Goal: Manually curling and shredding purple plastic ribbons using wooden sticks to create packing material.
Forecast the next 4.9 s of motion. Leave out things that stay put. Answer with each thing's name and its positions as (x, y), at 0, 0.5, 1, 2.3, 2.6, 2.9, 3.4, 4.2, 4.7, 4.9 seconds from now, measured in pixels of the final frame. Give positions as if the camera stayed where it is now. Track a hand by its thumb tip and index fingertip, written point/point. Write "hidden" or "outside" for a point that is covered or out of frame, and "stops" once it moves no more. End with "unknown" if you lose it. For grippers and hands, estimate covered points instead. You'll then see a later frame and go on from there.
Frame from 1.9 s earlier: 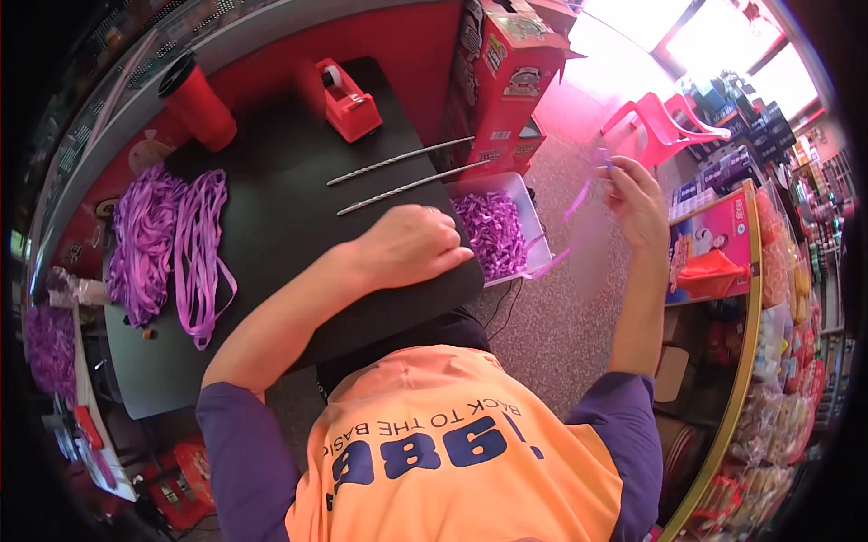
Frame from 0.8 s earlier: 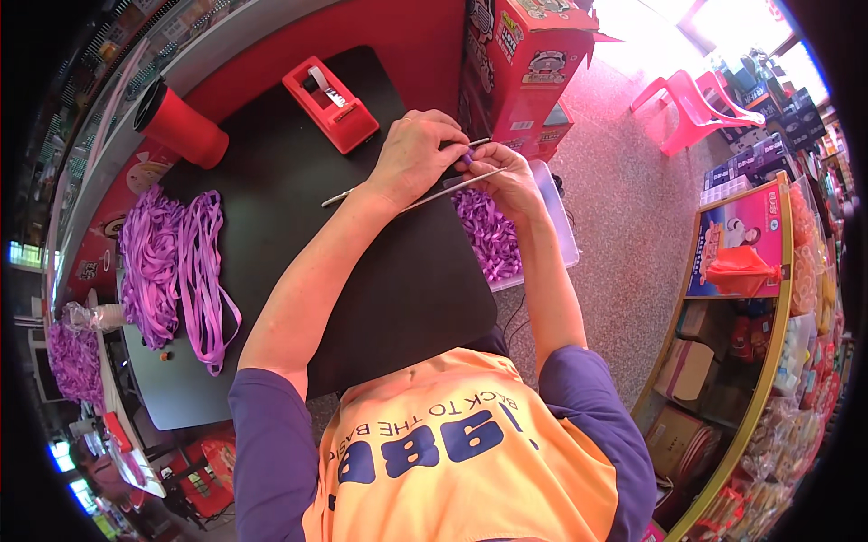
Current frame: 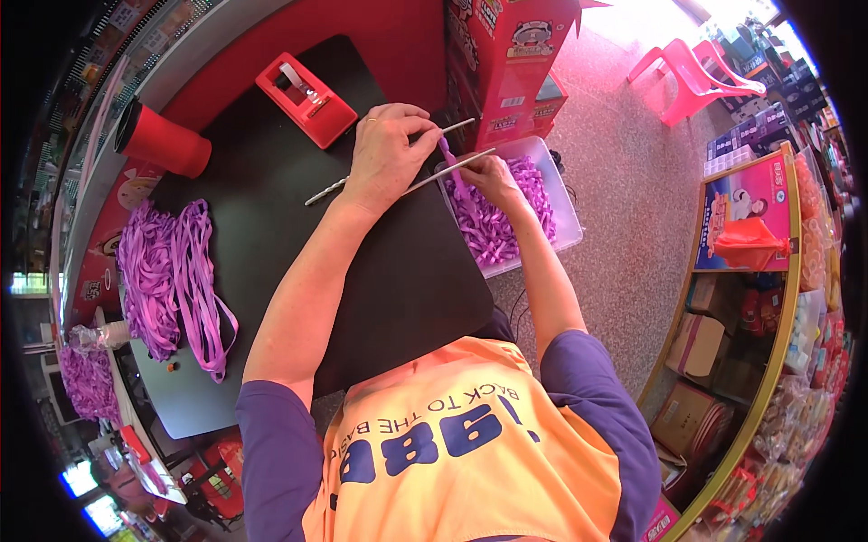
purple ribbon: (449, 159) (447, 176) (441, 174) (431, 171) (423, 175) (433, 173) (438, 178) (481, 224) (503, 251) (485, 163)
right hand: (456, 172)/(457, 166) (462, 215)/(463, 215) (450, 208)/(448, 213) (445, 203)/(441, 208) (456, 204)/(450, 204) (448, 209)/(445, 208) (447, 221)/(453, 216) (525, 327)/(525, 318) (574, 402)/(557, 367) (590, 178)/(520, 156)

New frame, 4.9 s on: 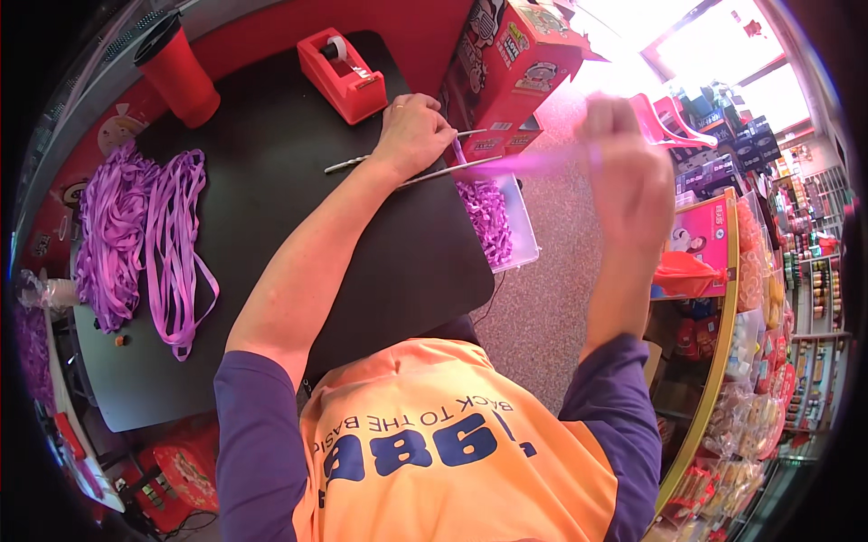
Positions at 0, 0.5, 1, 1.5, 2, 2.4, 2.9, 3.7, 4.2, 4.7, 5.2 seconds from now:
purple ribbon: (509, 164) (449, 110) (455, 167) (469, 188) (477, 194) (481, 192) (471, 142) (461, 155) (455, 140) (472, 171) (467, 201)
left hand: (447, 132)/(442, 134) (448, 148)/(449, 139) (444, 148)/(448, 139) (445, 141)/(448, 131) (444, 145)/(447, 134) (443, 144)/(447, 133) (443, 144)/(444, 134) (444, 144)/(449, 126) (436, 143)/(435, 120) (443, 145)/(450, 114) (439, 142)/(449, 111)
right hand: (633, 163)/(573, 152) (448, 27)/(423, 47) (452, 208)/(444, 196) (510, 260)/(489, 262) (530, 253)/(506, 256) (545, 240)/(508, 243) (524, 90)/(483, 102) (467, 169)/(451, 172) (458, 117)/(444, 102) (539, 217)/(505, 195) (498, 277)/(485, 265)

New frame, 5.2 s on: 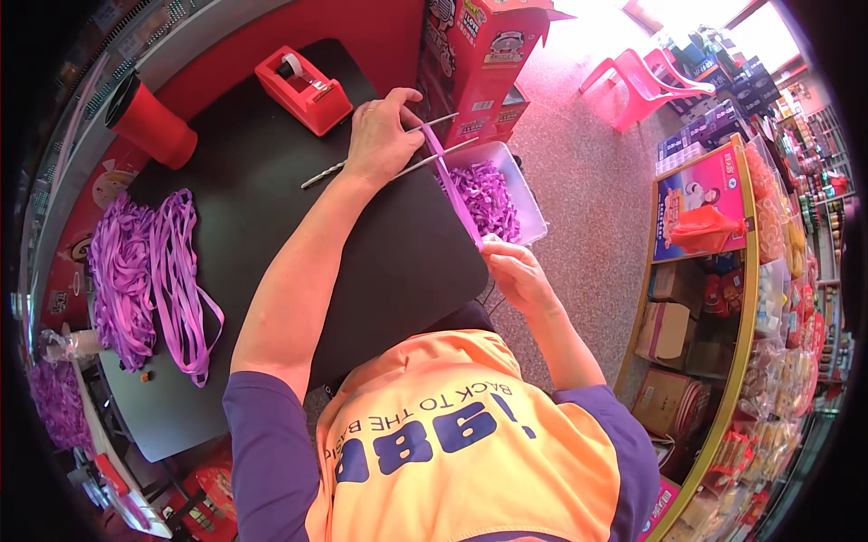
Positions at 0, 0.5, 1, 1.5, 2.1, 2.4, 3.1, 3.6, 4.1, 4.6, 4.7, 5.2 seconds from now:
purple ribbon: (452, 187) (456, 182) (457, 181) (438, 151) (426, 131) (437, 142) (431, 138) (428, 134) (431, 136) (438, 130) (443, 127) (433, 140)
left hand: (413, 133)/(418, 99) (414, 132)/(417, 99) (416, 133)/(419, 102) (409, 133)/(411, 100) (412, 133)/(396, 102) (414, 133)/(402, 102) (419, 126)/(421, 105) (431, 137)/(464, 139) (420, 144)/(453, 138) (430, 143)/(457, 133) (440, 142)/(472, 127) (446, 146)/(495, 125)
right hand: (497, 260)/(481, 248) (506, 248)/(490, 237) (499, 252)/(498, 242) (486, 162)/(472, 159) (419, 70)/(406, 94) (438, 145)/(430, 152) (459, 127)/(446, 148) (460, 124)/(441, 148) (478, 135)/(453, 147) (363, 49)/(356, 49) (340, 48)/(340, 49) (329, 56)/(340, 61)

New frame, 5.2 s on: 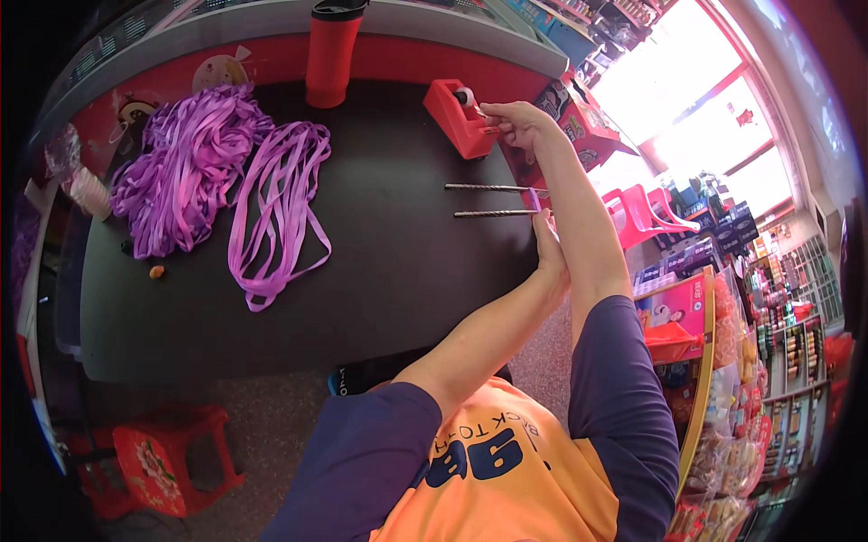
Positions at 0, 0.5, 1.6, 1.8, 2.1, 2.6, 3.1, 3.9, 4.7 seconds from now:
piece of clear tape: (479, 107) (488, 107) (487, 128) (511, 152) (546, 191) (554, 217) (553, 220) (554, 228) hidden
left hand: (544, 207)/(577, 206) (544, 212)/(559, 215) (547, 212)/(572, 212) (544, 209)/(570, 209) (542, 209)/(541, 211) (558, 221)/(534, 211) (556, 222)/(522, 207) (556, 227)/(525, 205) (569, 235)/(524, 209)
right hand: (483, 106)/(486, 114) (496, 106)/(496, 111) (490, 135)/(491, 138) (493, 146)/(494, 143) (556, 179)/(549, 189) (565, 220)/(556, 219) (565, 227)/(558, 225) (567, 234)/(558, 229) (530, 191)/(531, 197)

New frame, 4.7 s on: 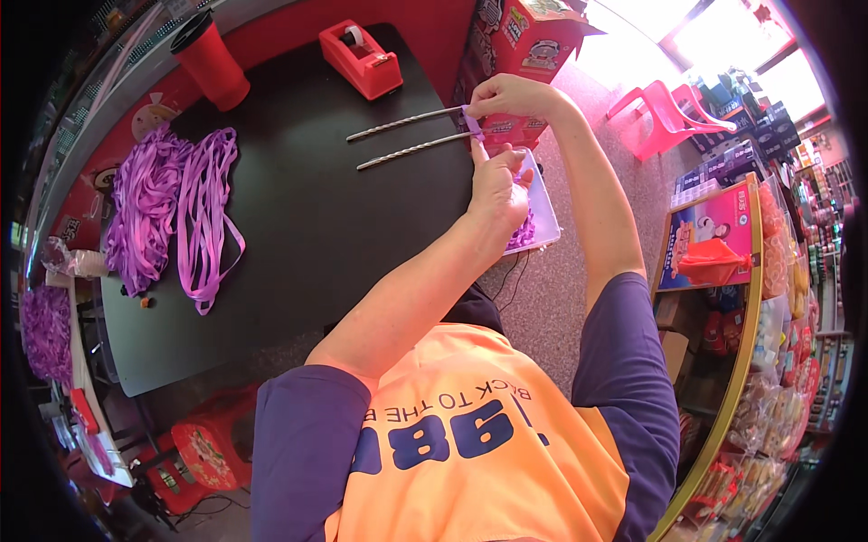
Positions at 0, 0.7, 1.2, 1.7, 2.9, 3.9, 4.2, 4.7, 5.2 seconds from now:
left hand: (525, 152)/(475, 132) (524, 149)/(477, 134) (514, 151)/(478, 131) (516, 154)/(475, 136) (516, 150)/(485, 127) (503, 141)/(498, 143) (502, 141)/(498, 141) (503, 144)/(499, 143) (511, 147)/(498, 140)
right hand: (467, 110)/(477, 116) (469, 127)/(483, 120) (482, 130)/(465, 112) (486, 132)/(473, 118) (496, 101)/(492, 125) (503, 107)/(492, 124) (486, 115)/(482, 121) (475, 132)/(469, 137) (502, 123)/(497, 125)

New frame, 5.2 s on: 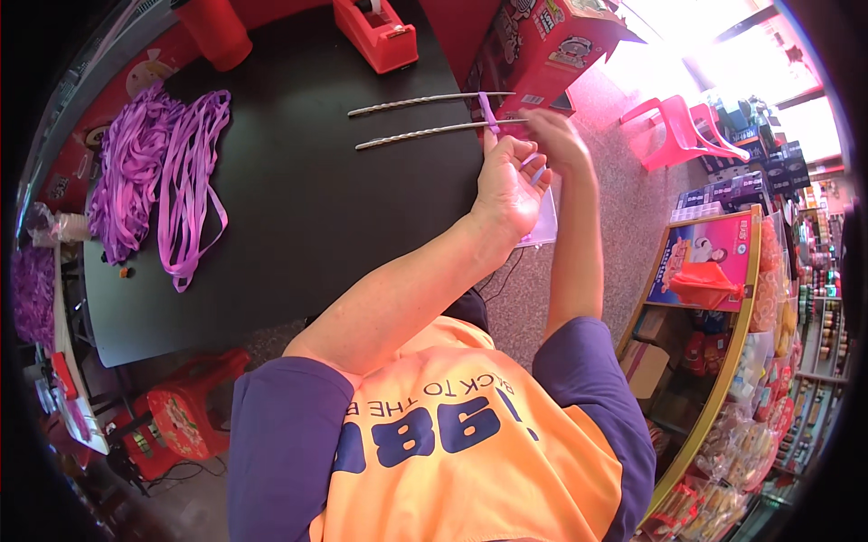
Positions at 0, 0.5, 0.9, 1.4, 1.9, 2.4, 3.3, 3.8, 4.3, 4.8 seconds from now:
left hand: (527, 144)/(512, 134) (535, 151)/(496, 121) (536, 151)/(496, 124) (536, 153)/(501, 121) (538, 149)/(500, 123) (539, 149)/(504, 119) (534, 149)/(496, 124) (535, 147)/(505, 119) stops
right hand: (518, 116)/(512, 117) (483, 102)/(484, 101) (485, 106)/(485, 103) (510, 98)/(499, 97) (494, 104)/(506, 102) (512, 71)/(515, 78) (478, 102)/(481, 99) (495, 96)/(486, 102) (495, 103)/(506, 107) (494, 96)/(500, 100)

